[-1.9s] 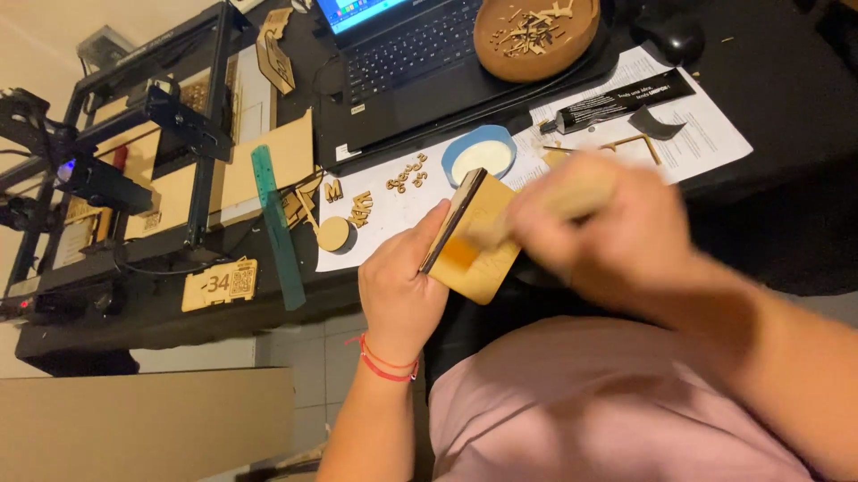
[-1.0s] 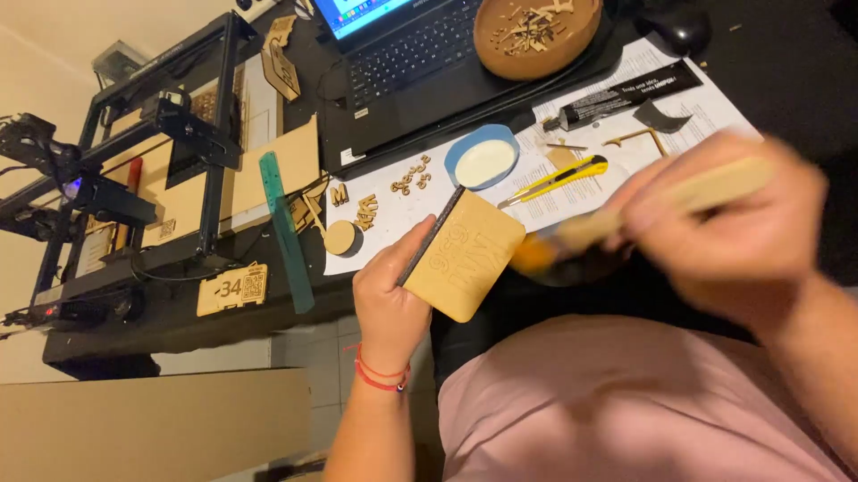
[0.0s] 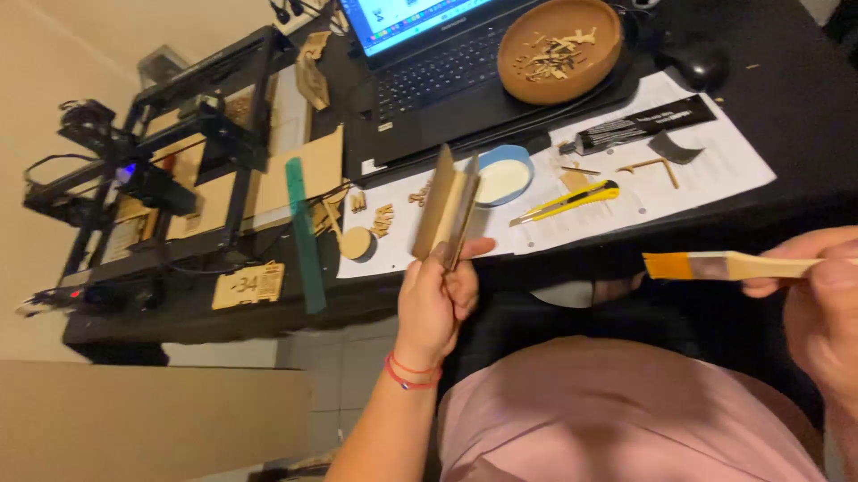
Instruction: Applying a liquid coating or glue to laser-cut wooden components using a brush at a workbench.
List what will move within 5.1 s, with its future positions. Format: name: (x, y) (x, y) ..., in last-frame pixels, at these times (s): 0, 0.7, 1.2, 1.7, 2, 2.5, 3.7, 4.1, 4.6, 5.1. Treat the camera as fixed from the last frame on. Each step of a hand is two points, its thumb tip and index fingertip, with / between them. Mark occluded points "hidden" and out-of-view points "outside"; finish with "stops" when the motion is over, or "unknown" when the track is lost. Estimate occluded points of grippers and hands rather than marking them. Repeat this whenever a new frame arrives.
flat paintbrush with wooden handle: (764, 268) (728, 259) (571, 136) (497, 135) (502, 106) (452, 222) (445, 155) (436, 186) (443, 194) (436, 196)
wooden holder engraved 32: (446, 208) (436, 222) (438, 221) (436, 218) (434, 216) (441, 214) (459, 215) stops
left hand: (442, 244)/(488, 246) (411, 250)/(425, 220) (422, 271)/(421, 265) (423, 282)/(421, 258) (432, 273)/(433, 240) (453, 269)/(456, 249) (467, 274)/(468, 264) stops
right hand: (826, 257)/(783, 275) (741, 249)/(749, 247) (558, 133)/(561, 128) (495, 126)/(504, 137) (495, 94)/(498, 107) (452, 233)/(442, 218) (447, 164)/(442, 162) (429, 184)/(436, 191) (434, 199)/(442, 206) (430, 183)/(435, 183)

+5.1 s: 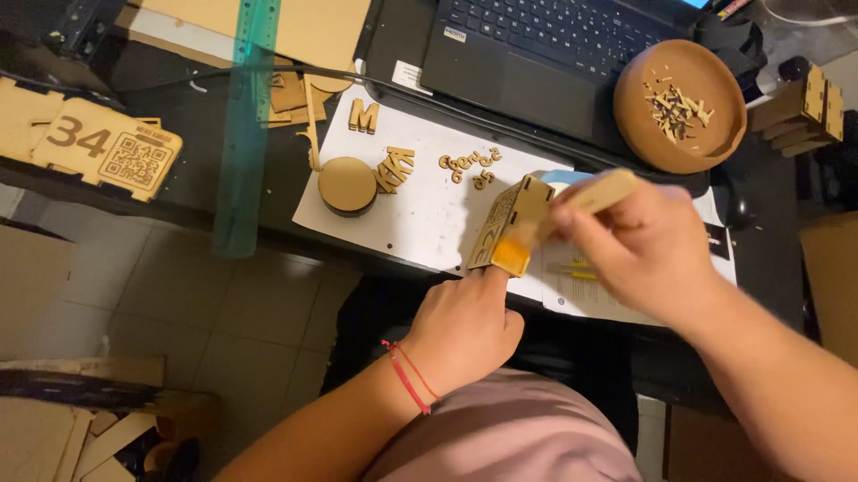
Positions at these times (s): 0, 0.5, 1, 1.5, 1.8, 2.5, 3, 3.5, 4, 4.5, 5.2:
flat paintbrush with wooden handle: (560, 217) (623, 125) (598, 193) (748, 210) (805, 278) outside outside outside outside outside outside
wooden holder engraved 32: (512, 226) (514, 226) (515, 227) (514, 216) (558, 253) (620, 338) (634, 350) (650, 350) (651, 342) (677, 380) (673, 382)
left hand: (498, 312)/(496, 294) (498, 310)/(494, 298) (516, 307)/(507, 281) (539, 302)/(522, 255) (561, 322)/(561, 277) (598, 402)/(630, 366) (619, 422)/(644, 387) (637, 433)/(633, 411) (616, 415)/(644, 377) (661, 443)/(683, 403) (646, 440)/(683, 405)
right hand: (568, 198)/(567, 199) (625, 116)/(610, 133) (613, 180)/(591, 203) (789, 198)/(765, 196) (816, 286)/(802, 262) outside outside outside outside outside outside

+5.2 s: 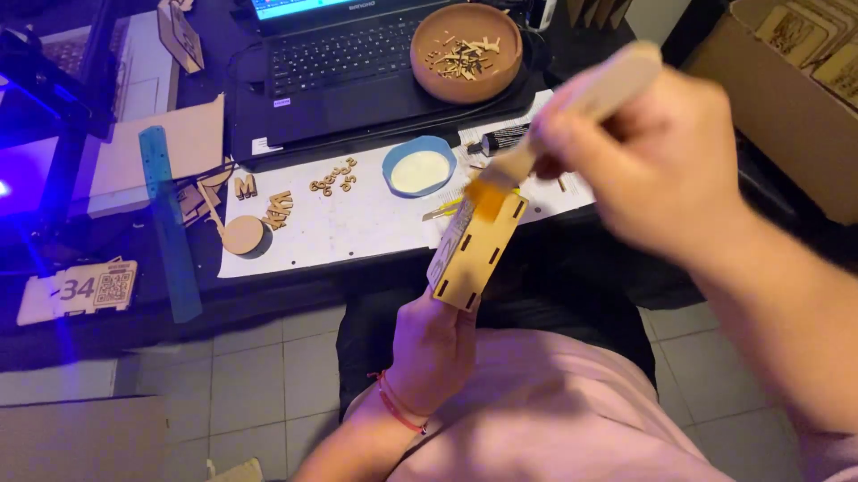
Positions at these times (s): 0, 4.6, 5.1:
wooden holder engraved 30: (180, 39) outside (321, 305)
left hand: (469, 297)/(480, 258) (187, 38)/(185, 42) (328, 290)/(347, 299)

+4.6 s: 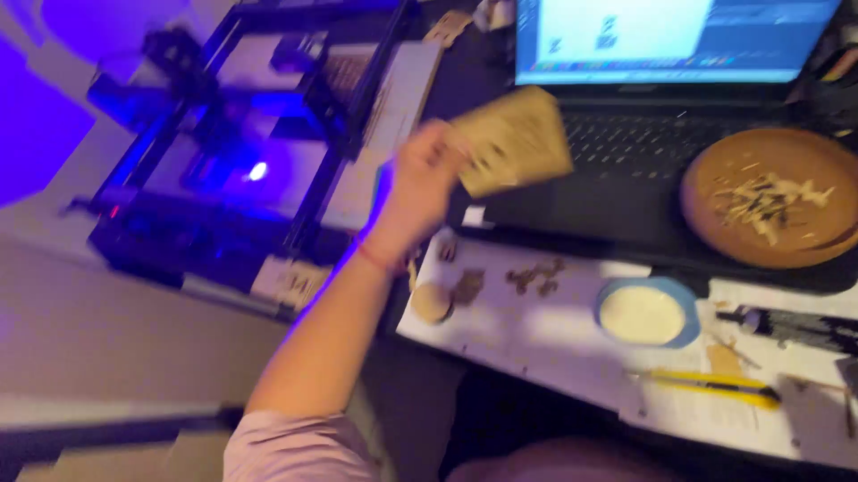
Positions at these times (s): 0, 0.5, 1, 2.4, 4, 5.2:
flat paintbrush with wooden handle: hidden hidden hidden hidden outside (716, 321)
wooden holder engraved 30: (509, 141) outside outside outside (510, 467) (522, 444)
left hand: (466, 149)/(464, 155) outside outside outside outside outside/(525, 472)

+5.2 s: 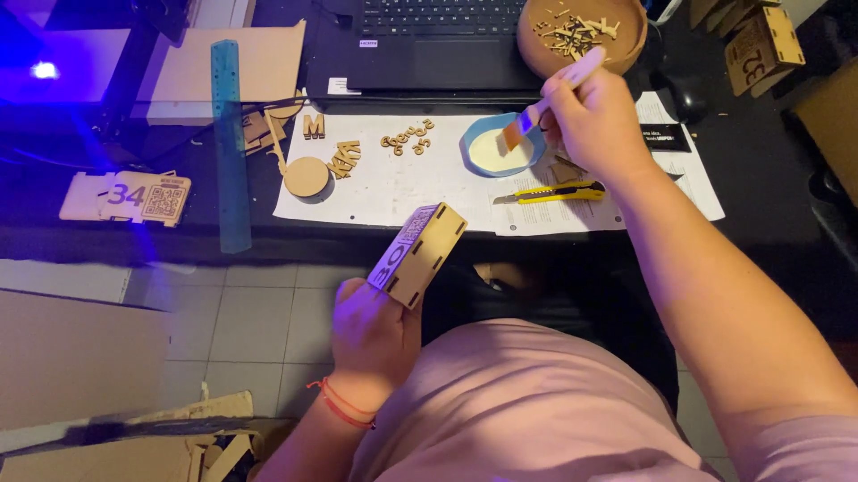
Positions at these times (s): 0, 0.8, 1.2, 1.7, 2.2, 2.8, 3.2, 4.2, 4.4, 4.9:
flat paintbrush with wooden handle: (552, 99) (644, 149) (638, 207) (686, 170) (639, 193) (575, 359) (601, 343) (694, 171) (591, 290) (774, 229)
wooden holder engraved 30: (418, 254) (482, 227) (497, 225) (499, 237) (502, 241) (503, 237) (506, 235) (512, 240) (522, 237) (503, 278)
left hand: (416, 293)/(425, 278) (489, 273)/(477, 282) (498, 277)/(485, 283) (490, 287)/(499, 270) (491, 296)/(500, 281) (482, 296)/(491, 287) (479, 293)/(507, 282) (484, 299)/(505, 275) (491, 298)/(508, 289) (495, 315)/(496, 337)
right hand: (550, 81)/(544, 106) (652, 135)/(653, 138) (638, 193)/(639, 194) (709, 159)/(657, 157) (653, 170)/(611, 180) (576, 375)/(552, 348) (599, 369)/(602, 290) (683, 168)/(652, 176) (606, 271)/(578, 270) (789, 239)/(739, 215)

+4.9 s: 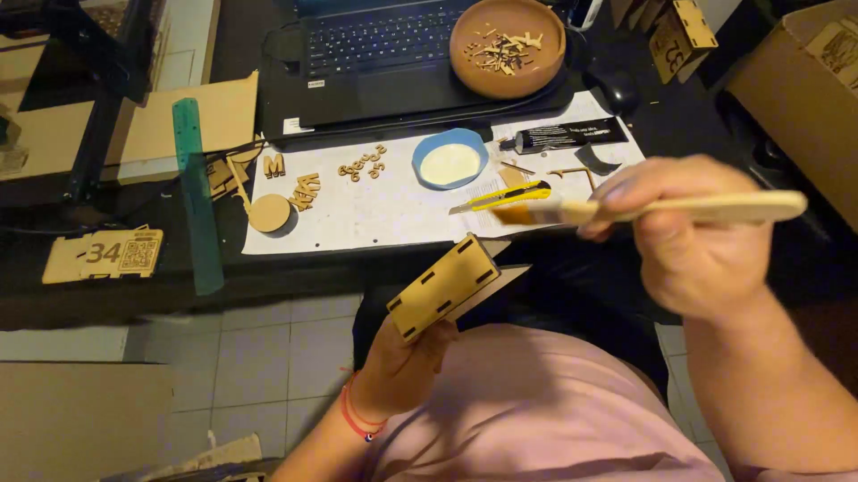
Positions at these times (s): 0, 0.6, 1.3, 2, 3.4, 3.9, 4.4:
flat paintbrush with wooden handle: (643, 210) (675, 248) (539, 270) (528, 292) (581, 293) (552, 333) (646, 298)
wooden holder engraved 30: (449, 287) (460, 272) (469, 239) (475, 222) (490, 238) (481, 232) (491, 240)
left hand: (444, 322)/(450, 343) (444, 326)/(444, 365) (381, 293)/(475, 233) (377, 270)/(489, 259) (365, 275)/(503, 244) (362, 262)/(484, 225) (364, 275)/(504, 239)
right hand: (651, 218)/(619, 202) (707, 268)/(660, 250) (538, 281)/(530, 278) (529, 290)/(519, 279) (580, 292)/(562, 286) (556, 356)/(535, 335) (638, 302)/(608, 291)

